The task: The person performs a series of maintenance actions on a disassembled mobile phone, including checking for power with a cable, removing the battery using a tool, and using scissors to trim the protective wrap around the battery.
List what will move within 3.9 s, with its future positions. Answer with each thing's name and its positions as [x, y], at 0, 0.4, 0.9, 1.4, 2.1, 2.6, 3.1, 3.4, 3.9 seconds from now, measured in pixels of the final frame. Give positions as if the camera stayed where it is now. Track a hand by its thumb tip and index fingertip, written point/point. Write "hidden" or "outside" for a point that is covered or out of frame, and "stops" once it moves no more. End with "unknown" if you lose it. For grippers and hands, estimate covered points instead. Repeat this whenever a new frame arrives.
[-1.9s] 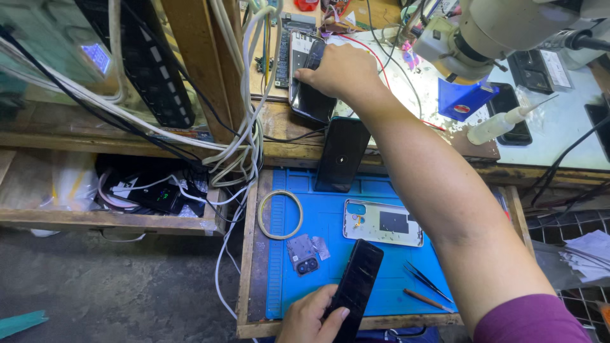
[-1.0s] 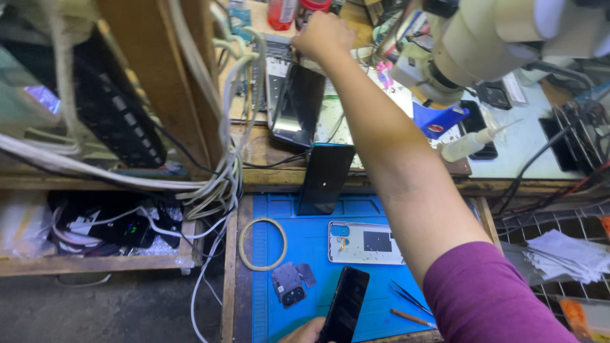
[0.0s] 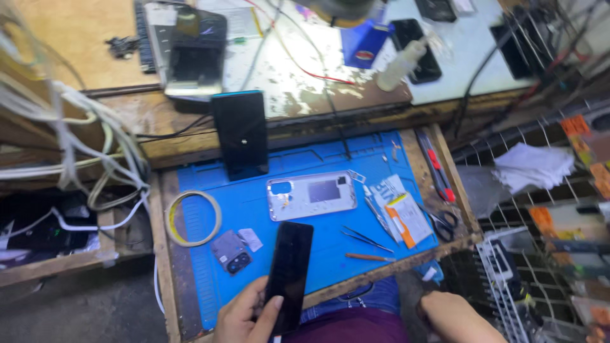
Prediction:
black smartphone with exposed battery: [289, 274] [280, 281] [291, 298] [300, 309] [286, 295] [298, 286] [311, 282] [298, 272] [289, 281]
left hand: [277, 302]/[273, 278] [272, 303]/[270, 280] [285, 319]/[282, 297] [291, 334]/[287, 311] [275, 324]/[272, 305] [287, 314]/[287, 296] [296, 309]/[297, 292] [280, 301]/[286, 281] [271, 309]/[277, 282]
right hand: [426, 324]/[419, 318] [410, 333]/[403, 316] outside/[400, 335] [388, 339]/[389, 335] [393, 341]/[398, 337] outside/[398, 335] outside/[393, 340] outside outside

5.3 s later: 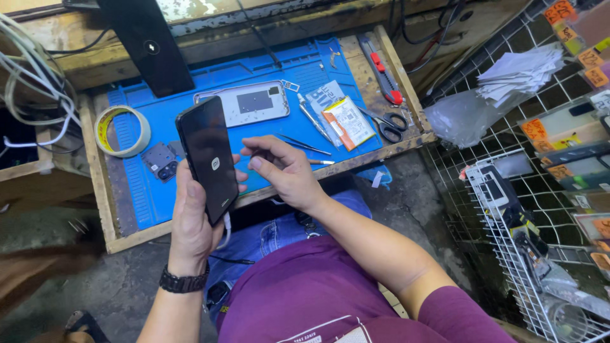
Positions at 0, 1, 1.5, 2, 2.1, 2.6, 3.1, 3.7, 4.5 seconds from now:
black smartphone with exposed battery: [210, 160] [162, 153] [131, 155] [154, 162] [157, 163] [166, 165] [168, 166] [163, 162] [170, 165]
white charging cable: [227, 231] [238, 207] [218, 236] [227, 236] [230, 235] [234, 235] [230, 241] [240, 215] [236, 223]
left hand: [187, 184]/[211, 148] [134, 186]/[184, 141] [98, 190]/[158, 145] [117, 191]/[181, 154] [118, 190]/[183, 156] [127, 190]/[189, 157] [130, 192]/[193, 160] [129, 188]/[183, 148] [136, 193]/[190, 150]
right hand: [253, 164]/[244, 143] [225, 205]/[226, 198] [235, 237]/[235, 232] [248, 258]/[246, 253] [252, 264]/[250, 259] [254, 265]/[251, 261] [247, 249]/[239, 247] [243, 217]/[234, 208] [238, 221]/[232, 218]

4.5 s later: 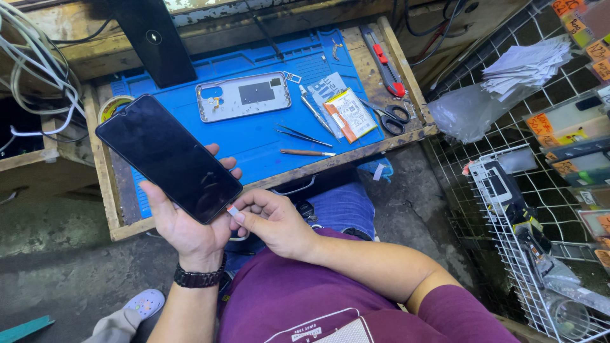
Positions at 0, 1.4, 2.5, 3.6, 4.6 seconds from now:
black smartphone with exposed battery: [170, 159] [176, 159] [188, 135] [171, 138] [172, 135]
white charging cable: [236, 217] [239, 228] [213, 199] [212, 179] [210, 174]
left hand: [136, 187]/[189, 144] [146, 187]/[201, 150] [166, 149]/[203, 131] [146, 149]/[191, 136] [147, 146]/[196, 134]
right hand: [239, 215]/[233, 212] [243, 215]/[239, 204] [295, 144]/[281, 130] [261, 50]/[253, 41] [255, 72]/[250, 65]

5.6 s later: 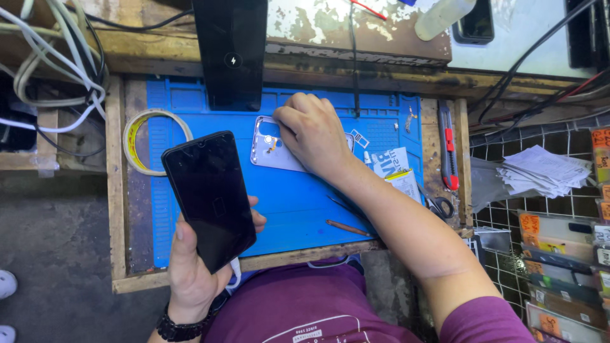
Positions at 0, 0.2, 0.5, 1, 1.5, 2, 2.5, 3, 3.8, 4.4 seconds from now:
black smartphone with exposed battery: [210, 201] [206, 200] [208, 200] [205, 196] [207, 195] [209, 198] [206, 198] [203, 199] stops
right hand: [279, 125]/[277, 119] [278, 123]/[279, 118] [276, 123]/[277, 119] [298, 125]/[297, 115] [274, 123]/[278, 118] [276, 123]/[281, 120] [276, 126]/[278, 120] [304, 137]/[304, 123] [343, 145]/[344, 134] [336, 152]/[335, 140]

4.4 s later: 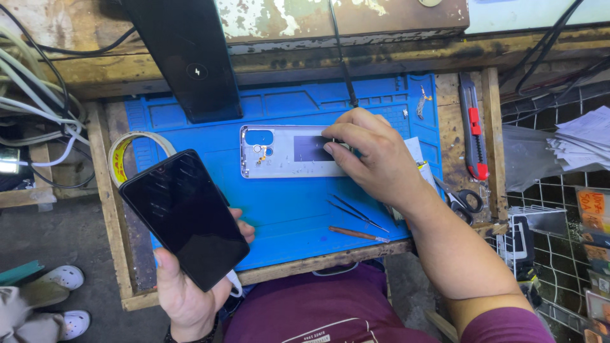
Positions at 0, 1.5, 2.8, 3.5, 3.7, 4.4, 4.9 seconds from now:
black smartphone with exposed battery: [185, 219] [176, 233] [141, 177] stops
white charging cable: [234, 283] [227, 296] hidden hidden hidden [153, 277] [153, 277]
left hand: [152, 255]/[211, 202] [147, 270]/[189, 208] [176, 194]/[119, 175] [182, 199]/[121, 173] [184, 198]/[121, 173] [141, 195]/[97, 160] [90, 135]/[74, 118]

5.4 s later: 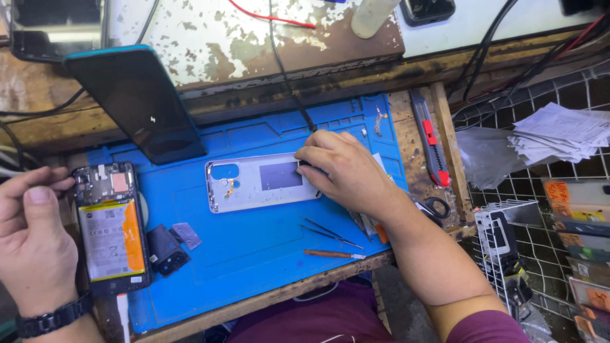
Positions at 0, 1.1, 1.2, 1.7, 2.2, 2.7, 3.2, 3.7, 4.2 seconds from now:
left hand: [40, 184]/[43, 172] [68, 180]/[56, 168] [69, 181]/[55, 168] [84, 188]/[70, 171] [84, 187]/[72, 173] stops

